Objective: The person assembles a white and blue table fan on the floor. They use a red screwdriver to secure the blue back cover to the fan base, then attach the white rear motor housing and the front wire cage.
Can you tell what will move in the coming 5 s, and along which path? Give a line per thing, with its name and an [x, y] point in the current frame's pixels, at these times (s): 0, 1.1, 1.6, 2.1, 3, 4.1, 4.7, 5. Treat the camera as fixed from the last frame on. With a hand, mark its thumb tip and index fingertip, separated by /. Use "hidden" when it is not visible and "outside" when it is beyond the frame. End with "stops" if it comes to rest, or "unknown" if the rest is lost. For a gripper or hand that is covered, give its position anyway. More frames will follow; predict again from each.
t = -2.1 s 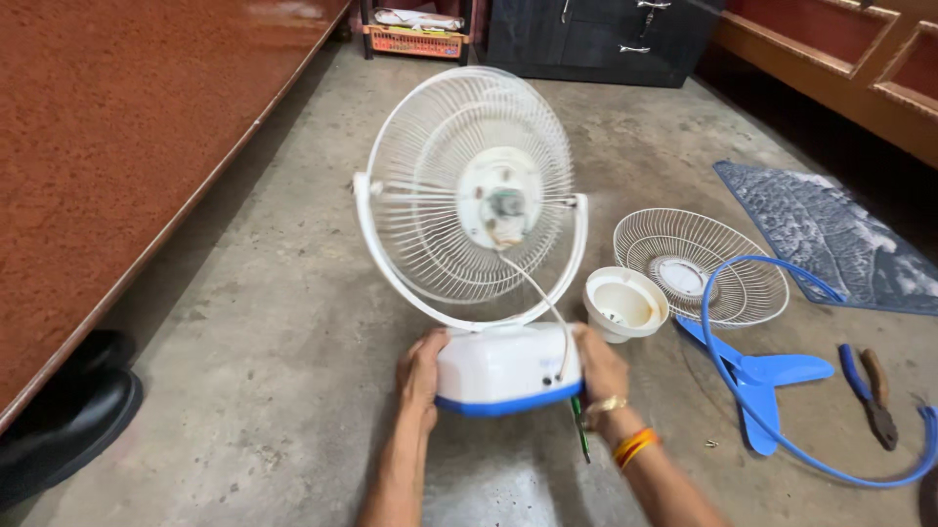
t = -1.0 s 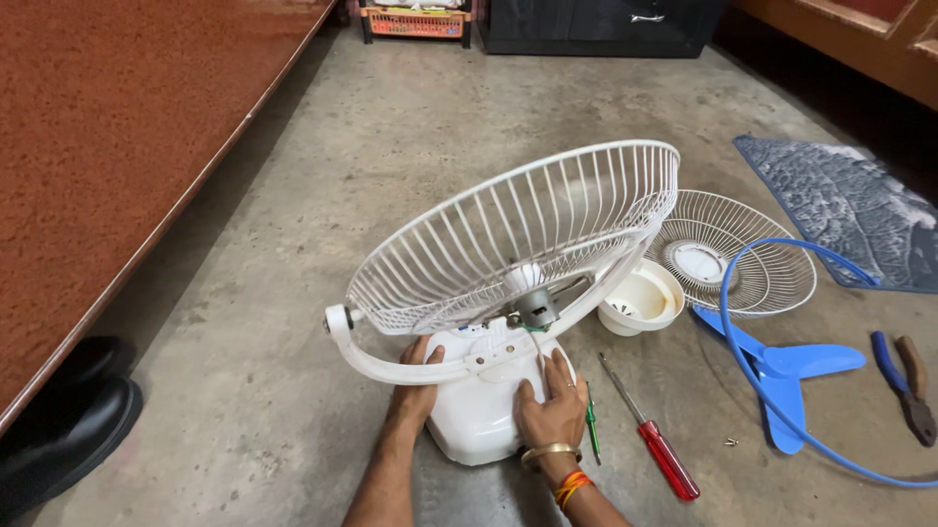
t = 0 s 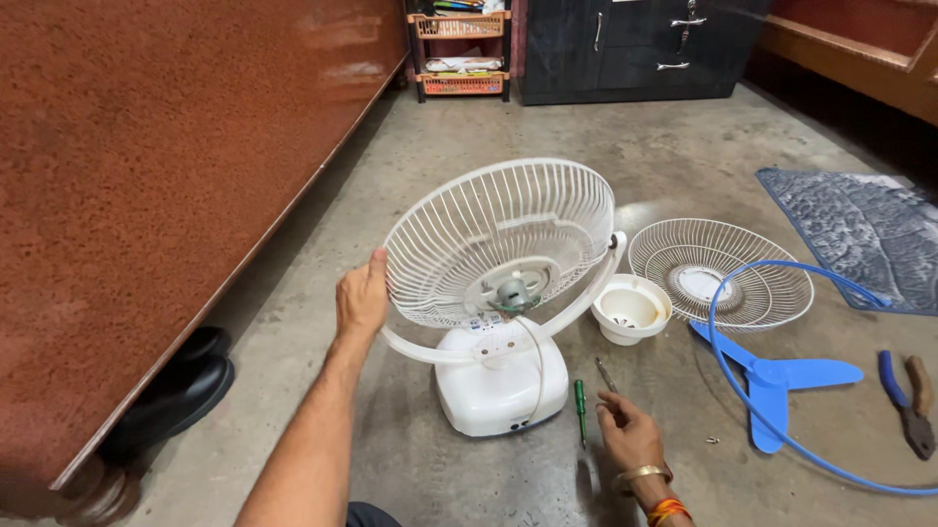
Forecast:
white table fan with rear wire cage: [501, 293] [502, 290] [495, 294] [495, 288] [495, 288] [477, 283] stops
white cup-shaped motor housing: [632, 307] [638, 310] [667, 347] [608, 378] [582, 401] [512, 302] [518, 303] [509, 299]
left hand: [379, 249]/[387, 280] [373, 322]/[390, 319] [379, 324]/[392, 325] [482, 376]/[481, 369] [529, 403]/[551, 413] [373, 292]/[377, 295] stops
right hand: [603, 411]/[605, 396] [635, 349]/[658, 318] [658, 391]/[684, 393] [601, 440]/[630, 430] [591, 455]/[622, 386] [503, 337]/[575, 299] [513, 347]/[579, 304] [503, 341]/[566, 296]

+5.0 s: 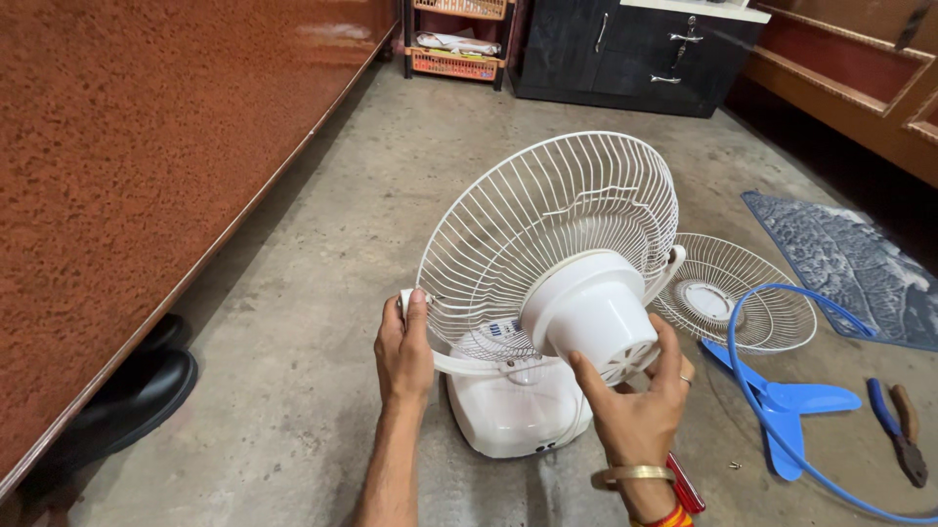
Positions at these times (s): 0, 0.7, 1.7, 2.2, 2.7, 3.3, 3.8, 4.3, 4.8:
white table fan with rear wire cage: [532, 290] [547, 300] [584, 318] [586, 318] [564, 325] [602, 345] [602, 345] [574, 366] [569, 307]
white cup-shaped motor housing: [592, 316] [621, 293] [613, 264] [618, 268] [693, 213] [660, 116] [634, 121] [509, 161] [470, 224]
left hand: [414, 292]/[422, 296] [514, 384]/[501, 335] [610, 371]/[624, 324] [523, 237]/[496, 217] [474, 277]/[424, 283] [504, 184]/[438, 148] [643, 109]/[624, 119] [505, 125]/[512, 144] [460, 190]/[479, 197]
right hand: [575, 361]/[650, 318] [638, 327]/[674, 269] [636, 237]/[607, 255] [640, 240]/[616, 252] [738, 172]/[697, 181] [676, 63]/[653, 75] [821, 95]/[842, 74] [505, 507]/[593, 454] [553, 462]/[586, 382]

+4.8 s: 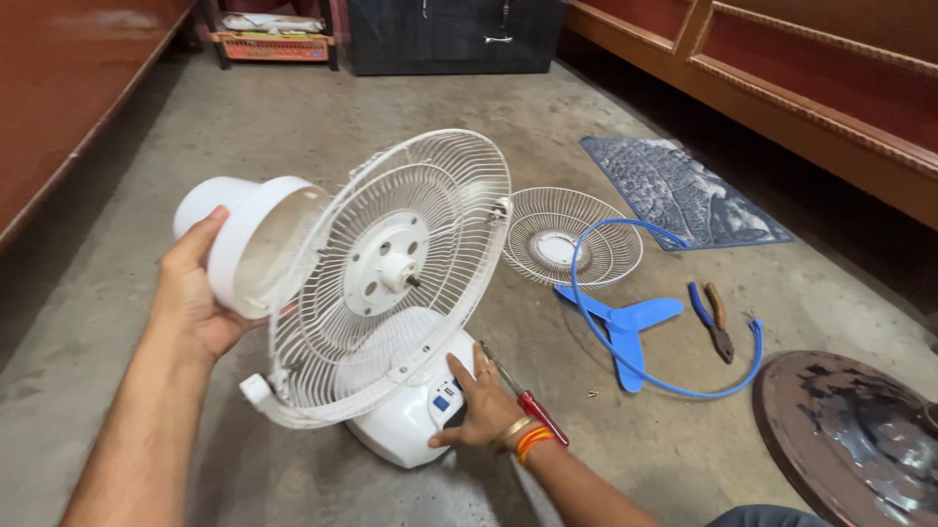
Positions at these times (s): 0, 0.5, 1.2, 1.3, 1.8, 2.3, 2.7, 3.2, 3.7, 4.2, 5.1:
white cup-shaped motor housing: [252, 242] [261, 300] [277, 271] [272, 266] [275, 257] [258, 253] [261, 255] [271, 262] [277, 263] [278, 268] [282, 271]
small metal screw: [589, 394] hidden hidden hidden hidden hidden [342, 282] [311, 289] hidden hidden hidden
left hand: [218, 209]/[261, 207] [200, 295]/[231, 272] [216, 251]/[264, 238] [210, 248]/[257, 240] [205, 241]/[252, 232] [194, 248]/[240, 229] [191, 255]/[239, 234] [205, 257]/[257, 236] [215, 259]/[266, 244] stops
right hand: [435, 448]/[454, 357] [596, 387]/[588, 385] [601, 392]/[603, 397] [604, 397]/[604, 399] [613, 394]/[616, 390] [408, 327]/[399, 321] [368, 303]/[362, 297] [358, 298]/[357, 294] [363, 284]/[360, 316] [363, 286]/[354, 314] [360, 290]/[352, 324]

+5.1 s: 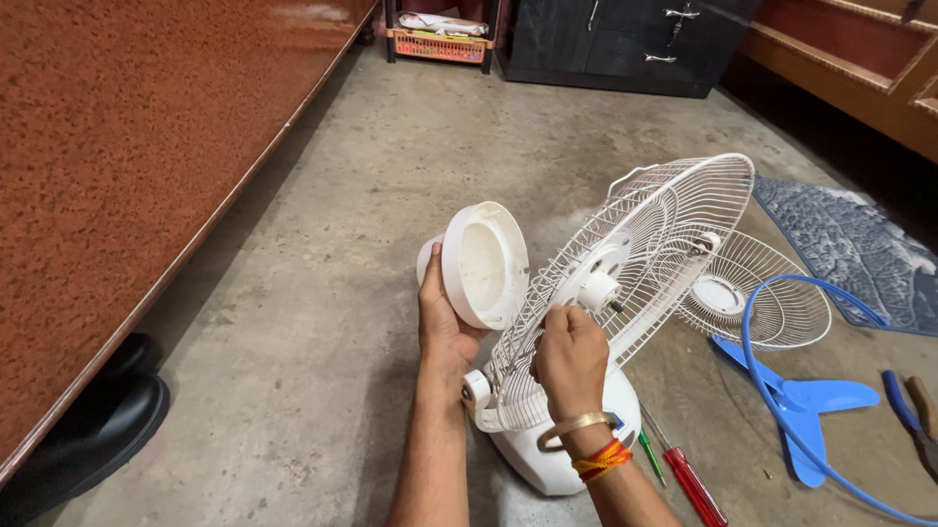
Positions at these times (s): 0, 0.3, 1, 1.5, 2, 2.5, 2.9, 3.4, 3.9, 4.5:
white cup-shaped motor housing: [478, 265] [474, 264] [482, 264] [421, 237] [451, 273] [471, 271] [463, 259] [461, 244] [481, 247] [485, 248]
small metal screw: [768, 473] [768, 473] [768, 473] [733, 417] [693, 354] [647, 282] [618, 261] [620, 264] [621, 263] hidden
left hand: [432, 246]/[467, 238] [430, 246]/[464, 239] [439, 244]/[472, 238] [371, 223]/[410, 213] [418, 260]/[431, 241] [433, 249]/[461, 239] [442, 239]/[440, 234] [500, 277]/[420, 208] [515, 280]/[440, 212] [515, 280]/[447, 215]
right hand: [557, 303]/[541, 335] [565, 311]/[548, 331] [556, 306]/[546, 333] [663, 385]/[665, 389] [745, 453]/[740, 452] [637, 294]/[629, 285] [613, 271]/[608, 264] [616, 275]/[611, 267] [613, 270]/[607, 270] [618, 261]/[613, 269]

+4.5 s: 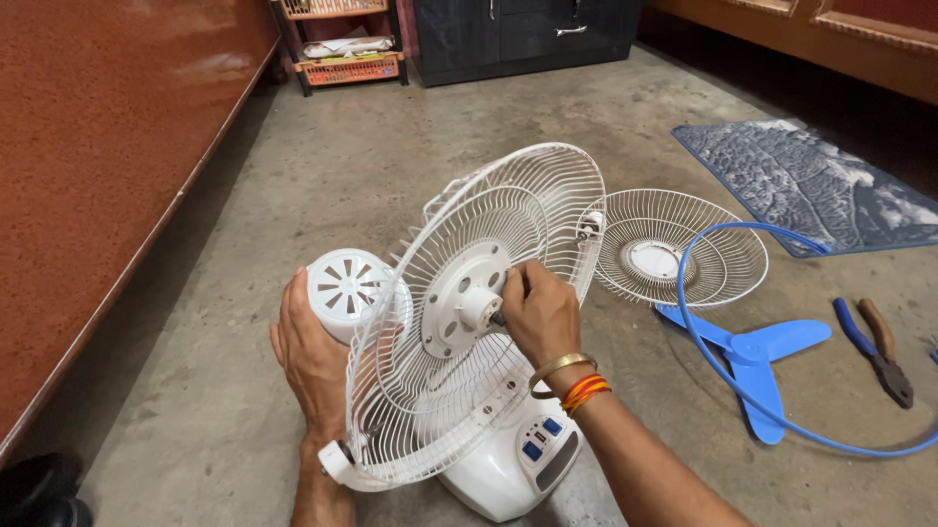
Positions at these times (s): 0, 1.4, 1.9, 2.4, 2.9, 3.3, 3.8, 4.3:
left hand: [400, 321]/[301, 272] [401, 318]/[292, 271] [397, 319]/[290, 271] [399, 323]/[291, 273] [400, 326]/[289, 275] [398, 327]/[289, 277] stops
right hand: [512, 270]/[514, 278] [512, 266]/[515, 298] [524, 259]/[514, 304] [519, 263]/[521, 283] [521, 268]/[514, 296] stops

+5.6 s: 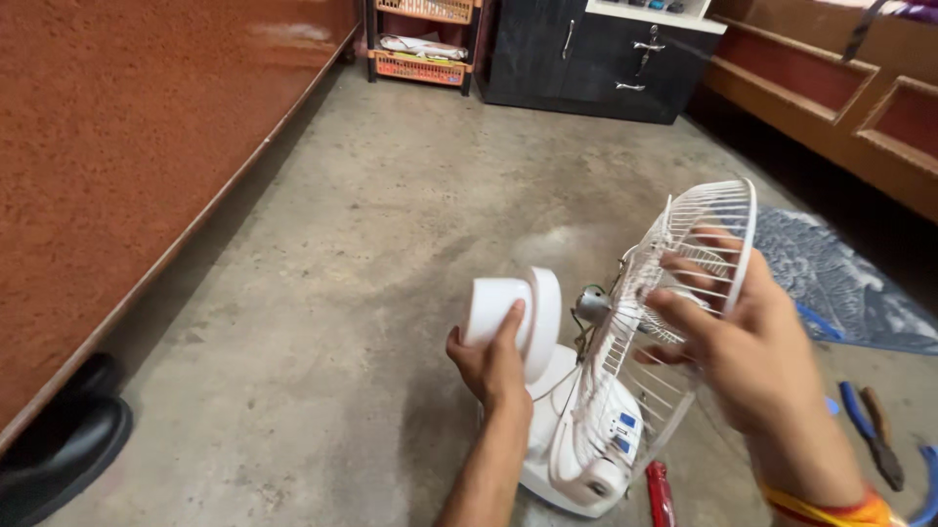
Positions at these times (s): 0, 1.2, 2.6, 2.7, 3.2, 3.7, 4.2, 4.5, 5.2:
white table fan with rear wire cage: [623, 348] [668, 359] [668, 355] [668, 356] [675, 357] [680, 361] [690, 359] stops
white cup-shaped motor housing: [516, 321] [556, 311] [577, 319] [584, 321] stops
left hand: [517, 304]/[461, 323] [532, 281]/[530, 290] [552, 291]/[558, 307] [556, 292]/[563, 309] [563, 292]/[566, 308] [571, 295]/[569, 307] [578, 302]/[569, 304] [578, 299]/[568, 308] [573, 299]/[567, 313]
right hand: [665, 290]/[695, 228] [775, 329]/[769, 274] [768, 331]/[760, 274] [762, 333]/[757, 276] [762, 337]/[755, 281] [741, 330]/[738, 270] [767, 302]/[726, 284] [764, 301]/[724, 281] [756, 300]/[717, 283]

